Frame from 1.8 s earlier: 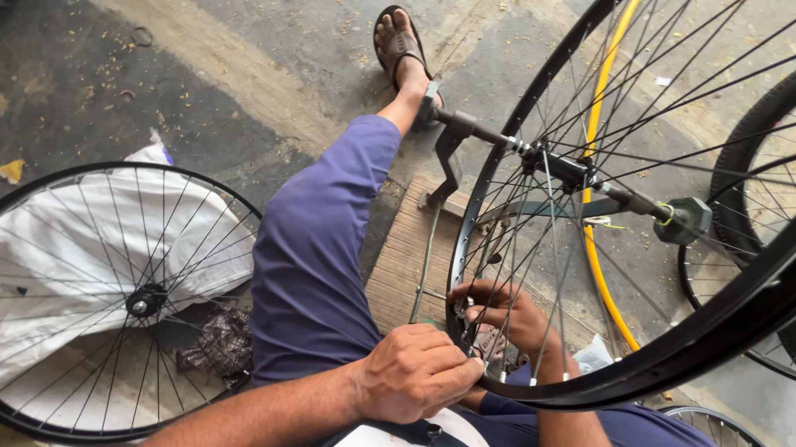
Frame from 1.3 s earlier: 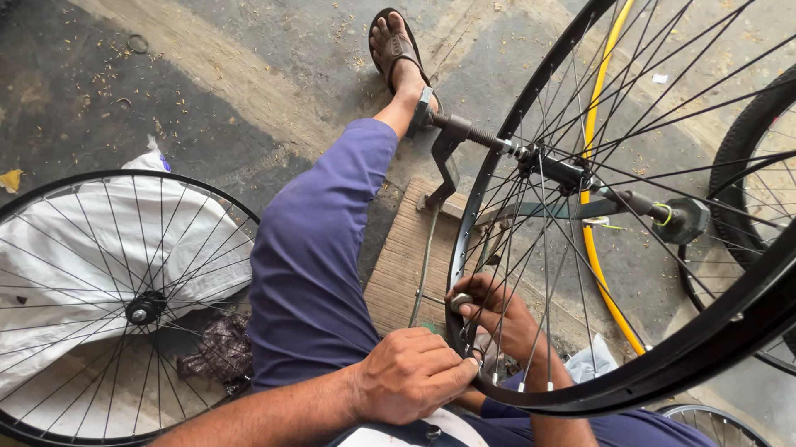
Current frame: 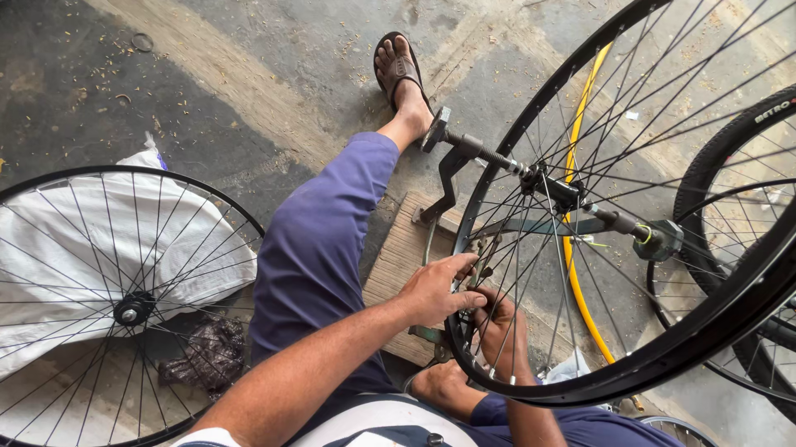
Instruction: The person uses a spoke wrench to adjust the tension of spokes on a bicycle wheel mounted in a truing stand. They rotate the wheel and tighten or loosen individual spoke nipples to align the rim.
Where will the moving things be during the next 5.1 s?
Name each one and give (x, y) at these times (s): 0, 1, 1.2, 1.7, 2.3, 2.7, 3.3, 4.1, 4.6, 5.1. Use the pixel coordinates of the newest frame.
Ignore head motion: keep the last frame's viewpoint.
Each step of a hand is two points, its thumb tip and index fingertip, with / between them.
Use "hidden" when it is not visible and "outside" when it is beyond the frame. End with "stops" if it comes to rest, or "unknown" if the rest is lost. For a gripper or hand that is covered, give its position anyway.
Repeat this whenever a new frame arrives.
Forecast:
black spoked bicycle wheel: (560, 191) (555, 192) (554, 193) (552, 192) (553, 193) (526, 191) (518, 188) (518, 190) (511, 188) (540, 191)
small round metal spoke wrench: (469, 302) (464, 304) (463, 301) (483, 298) (464, 313) (447, 310) (439, 308) (443, 306) (430, 306) (470, 289)
left hand: (482, 301)/(474, 254) (473, 320)/(456, 296) (466, 300)/(457, 289) (480, 295)/(473, 264) (474, 270)/(469, 242) (449, 311)/(457, 294) (452, 315)/(448, 293) (456, 323)/(434, 303) (434, 278)/(428, 283) (476, 416)/(474, 383)
right hand: (475, 306)/(473, 292) (476, 306)/(474, 298) (466, 304)/(465, 297) (483, 299)/(482, 286) (459, 316)/(465, 306) (446, 316)/(448, 303) (455, 313)/(455, 300) (457, 317)/(457, 297) (435, 314)/(438, 303) (472, 296)/(470, 278)

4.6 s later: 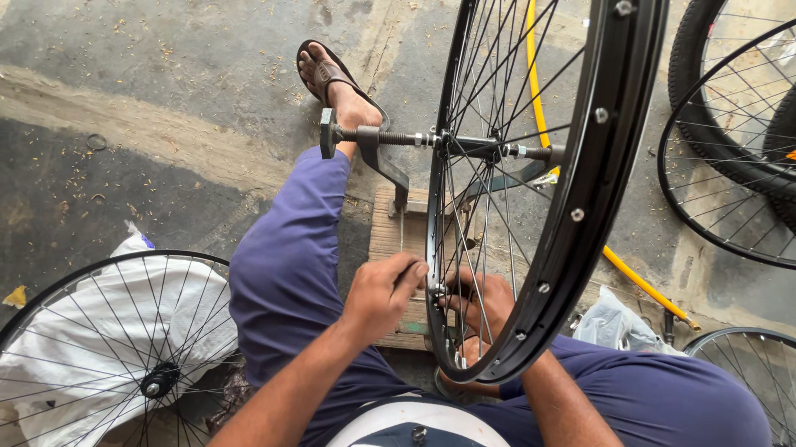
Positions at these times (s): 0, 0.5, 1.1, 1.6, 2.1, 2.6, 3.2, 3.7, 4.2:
black spoked bicycle wheel: (480, 148) (476, 149) (474, 152) (475, 152) (481, 152) (505, 147) (508, 144) (514, 141) (519, 137)
small round metal spoke wrench: (439, 291) (475, 261) (485, 262) (482, 262) (456, 287) (467, 290) (483, 317) (474, 297) (478, 290)
left hand: (423, 265)/(422, 271) (480, 393)/(467, 362) (433, 366)/(435, 339) (440, 382)/(438, 358) (443, 383)/(439, 357) (466, 271)/(451, 229) (477, 280)/(467, 244) (475, 272)/(458, 231) (479, 266)/(462, 225)
right hand: (446, 297)/(446, 285) (479, 267)/(472, 250) (487, 267)/(484, 243) (477, 271)/(477, 249) (460, 291)/(457, 266) (470, 302)/(460, 278) (489, 321)/(476, 305) (477, 304)/(480, 284) (485, 295)/(479, 273)

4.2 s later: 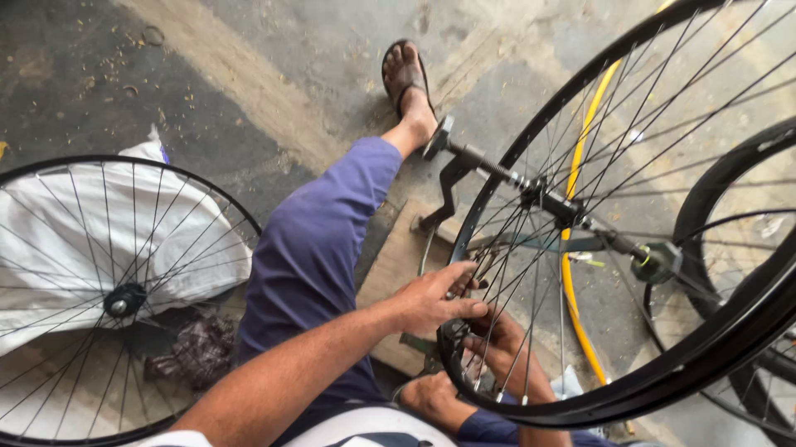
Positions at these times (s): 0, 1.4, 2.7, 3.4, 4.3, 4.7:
black spoked bicycle wheel: (560, 207) (558, 206) (549, 205) (542, 204) (528, 204) (532, 205)
small round metal spoke wrench: (460, 328) (467, 322) (459, 314) (475, 300) (475, 305) (457, 308)
left hand: (482, 307)/(473, 263) (480, 293)/(471, 265) (471, 305)/(467, 264) (472, 426)/(475, 385) (420, 397)/(428, 374) (421, 366)/(429, 348)
right hand: (465, 335)/(466, 313) (474, 322)/(472, 307) (447, 306)/(455, 311) (479, 308)/(485, 293) (477, 311)/(481, 292) (452, 321)/(457, 298)

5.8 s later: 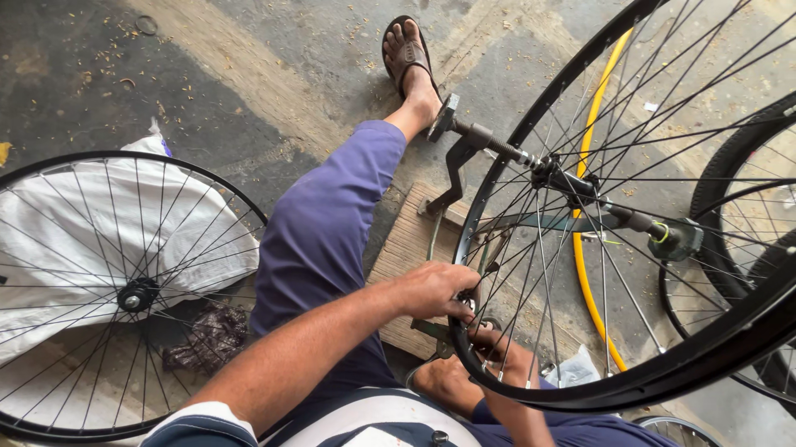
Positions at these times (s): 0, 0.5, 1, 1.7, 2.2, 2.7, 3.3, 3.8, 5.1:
black spoked bicycle wheel: (572, 185) (569, 185) (553, 181) (561, 183) (532, 184) (532, 184) (536, 185) (558, 187) (539, 187)
small round metal spoke wrench: (474, 322) (481, 346) (460, 324) (446, 290) (482, 285) (478, 286) (463, 293) (455, 304) (457, 301)
left hand: (472, 319)/(469, 297) (467, 337)/(482, 323) (465, 315)/(454, 294) (481, 398)/(476, 356) (417, 367)/(429, 345) (420, 371)/(431, 349) (429, 381)/(437, 356) (447, 384)/(454, 360) (459, 307)/(451, 277)
right hand: (471, 357)/(472, 336) (478, 381)/(490, 366) (465, 348)/(465, 328) (451, 295)/(450, 282) (489, 290)/(487, 270) (476, 294)/(481, 267) (462, 302)/(463, 283) (462, 310)/(457, 291) (464, 302)/(460, 288)

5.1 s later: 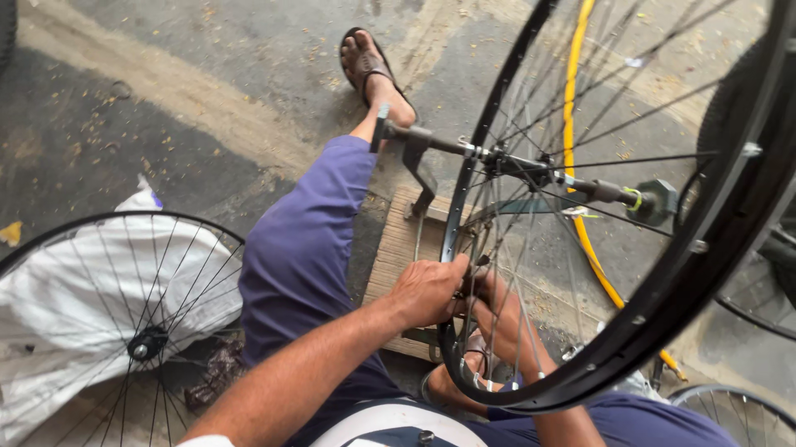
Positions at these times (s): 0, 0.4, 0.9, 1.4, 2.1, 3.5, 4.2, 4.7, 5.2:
black spoked bicycle wheel: (527, 169) (513, 169) stops
small round metal spoke wrench: (465, 298) (441, 298) (458, 284) (445, 295) (437, 298) (441, 297) (492, 266) stops
left hand: (469, 304)/(455, 275) (446, 285)/(443, 268) (441, 384)/(444, 358) (447, 390)/(446, 364) (443, 390)/(447, 364) (451, 392)/(451, 364) (430, 367)/(432, 344) (424, 372)/(431, 346) (457, 401)/(447, 367)
right hand: (472, 298)/(466, 284) (450, 301)/(445, 286) (458, 292)/(458, 274) (441, 299)/(440, 289) (426, 309)/(440, 299) (438, 309)/(441, 295) (496, 270)/(499, 252) stops

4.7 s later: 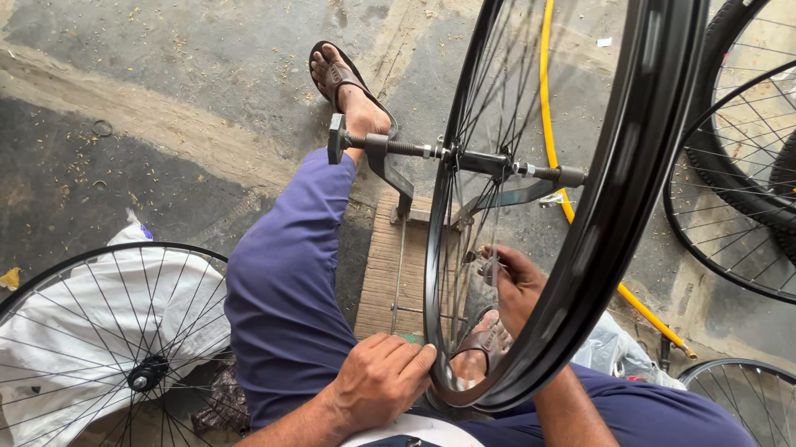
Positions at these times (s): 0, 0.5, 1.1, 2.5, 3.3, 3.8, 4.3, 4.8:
small round metal spoke wrench: (489, 267) (488, 268) (488, 267) (480, 262) (440, 292) stops
left hand: (426, 376)/(430, 349) (456, 403)/(442, 369) (425, 371)/(425, 344) (440, 388)/(437, 365) (430, 378)/(431, 354) (438, 310)/(443, 281) (439, 329)/(443, 303) (439, 280)/(437, 254)
right hand: (493, 265)/(489, 247) (493, 266)/(487, 249) (493, 267)/(487, 250) (479, 273)/(484, 251) (436, 304)/(437, 284) (448, 306)/(449, 291) (459, 305)/(460, 287) (439, 314)/(439, 278)

